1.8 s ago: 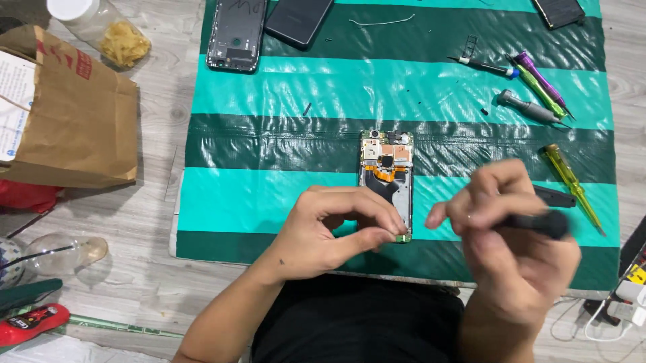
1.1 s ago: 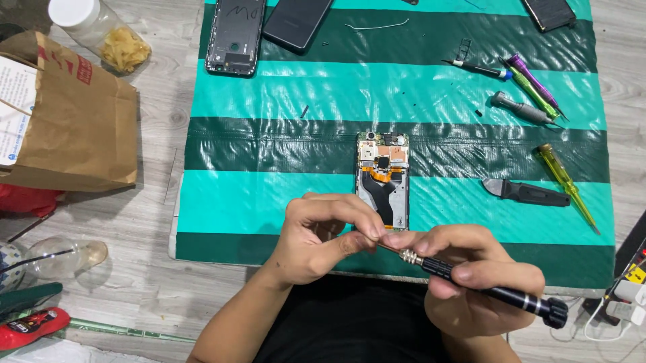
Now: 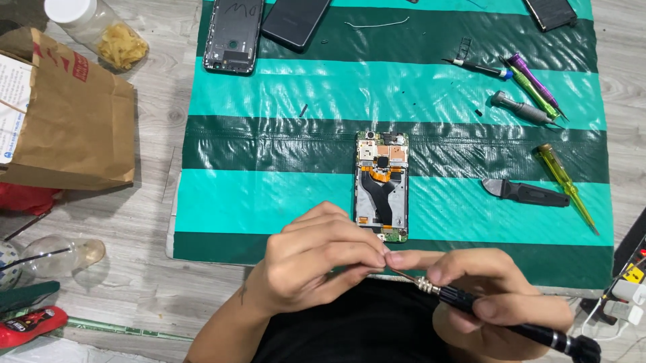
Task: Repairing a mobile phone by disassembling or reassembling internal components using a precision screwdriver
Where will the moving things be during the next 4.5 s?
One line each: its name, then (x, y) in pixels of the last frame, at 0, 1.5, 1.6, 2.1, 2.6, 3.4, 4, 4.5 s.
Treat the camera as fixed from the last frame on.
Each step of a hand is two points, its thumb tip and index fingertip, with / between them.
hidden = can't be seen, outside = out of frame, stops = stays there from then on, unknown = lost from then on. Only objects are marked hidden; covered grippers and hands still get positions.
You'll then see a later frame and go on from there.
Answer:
black precision screwdriver with silver chuck: (493, 314) (385, 256) (384, 256) (382, 257) (389, 250) (393, 244) stops
left hand: (373, 269)/(379, 260) (357, 235)/(352, 230) (355, 236)/(353, 231) stops
right hand: (443, 298)/(493, 315) (365, 251)/(361, 240) (365, 251)/(361, 238) (362, 247)/(359, 235) (364, 243)/(364, 234) (369, 236)/(374, 233) (372, 235)/(376, 232) (369, 241)/(372, 234)

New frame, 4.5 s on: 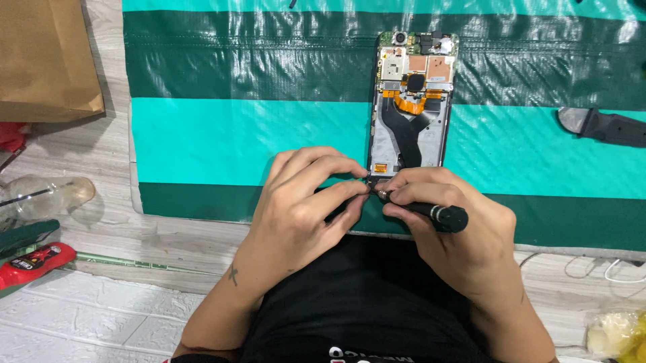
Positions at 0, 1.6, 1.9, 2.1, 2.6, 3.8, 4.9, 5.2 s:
black precision screwdriver with silver chuck: (426, 210) (543, 89) stops
small black and white screwdriver with blue cap: hidden outside outside outside (499, 235) (491, 240) (488, 223) (493, 220)
left hand: (364, 193)/(364, 191) (364, 200)/(364, 200) (359, 198)/(360, 196) (362, 198)/(363, 190) (371, 196)/(369, 191) (391, 208)/(392, 208) (393, 212)/(396, 199) (388, 207)/(393, 193)
right hand: (390, 205)/(395, 196) outside unknown

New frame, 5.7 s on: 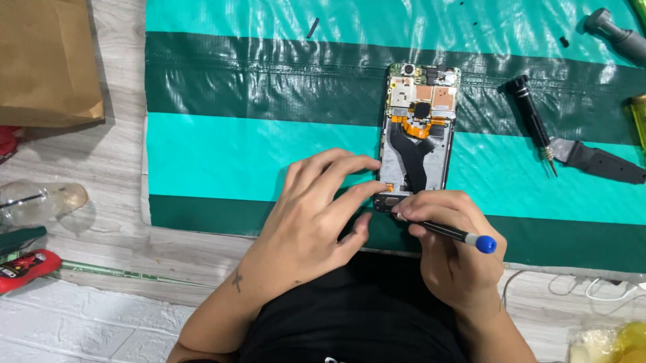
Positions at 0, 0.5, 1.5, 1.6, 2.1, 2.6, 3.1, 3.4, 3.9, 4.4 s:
small black and white screwdriver with blue cap: (444, 230) (423, 222) (416, 224) (416, 224) (404, 222) hidden hidden hidden hidden hidden
left hand: (363, 214)/(381, 187) (362, 212)/(380, 186) (361, 212)/(378, 186) (362, 212)/(377, 187) (408, 265)/(406, 200) (387, 230)/(368, 168) (382, 218)/(372, 154) (405, 237)/(379, 141) (394, 233)/(380, 141) (373, 222)/(409, 137)
right hand: (418, 218)/(412, 216) (399, 213)/(391, 210) (395, 215)/(387, 210) (395, 214)/(387, 210) (376, 223)/(392, 212) (403, 237)/(379, 216) (382, 226)/(386, 215) (396, 233)/(380, 225) (396, 233)/(373, 234) (400, 234)/(375, 229)

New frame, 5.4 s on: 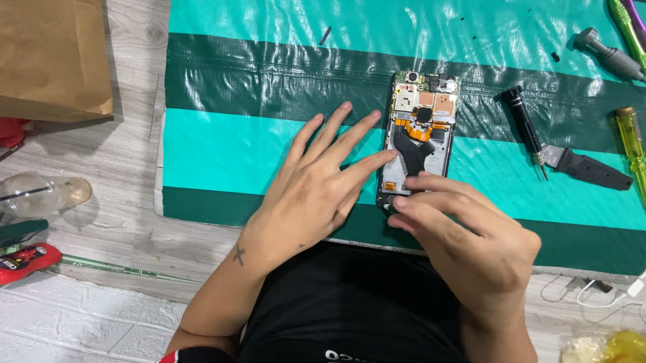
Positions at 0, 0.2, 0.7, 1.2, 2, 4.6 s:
small black and white screwdriver with blue cap: (389, 207) (388, 209) hidden hidden (560, 219) (532, 150)
left hand: (361, 176)/(392, 153) (359, 176)/(389, 152) (356, 181)/(389, 152) (353, 182)/(389, 152) (417, 219)/(433, 202) (377, 177)/(385, 148)
right hand: (388, 217)/(396, 207) (397, 210)/(397, 205) (394, 216)/(386, 214) (396, 218)/(384, 212) (521, 217)/(524, 189) (502, 1)/outside

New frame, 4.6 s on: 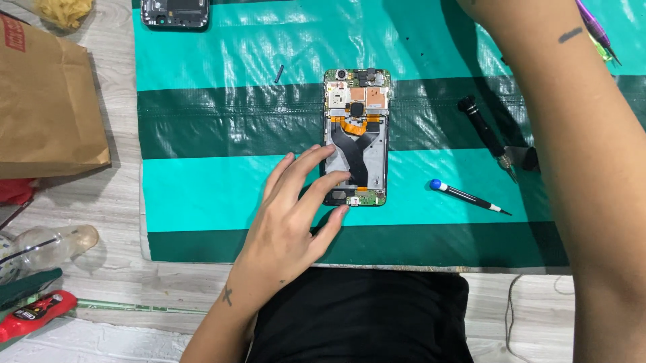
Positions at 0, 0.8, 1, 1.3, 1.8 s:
left hand: (342, 206)/(346, 178) (333, 206)/(332, 169) (324, 193)/(324, 170) (329, 195)/(333, 176) (350, 208)/(346, 169)
right hand: (451, 15)/(454, 11) (444, 37)/(446, 29) (460, 141)/(464, 146) (415, 195)/(414, 203) (412, 163)/(409, 168)

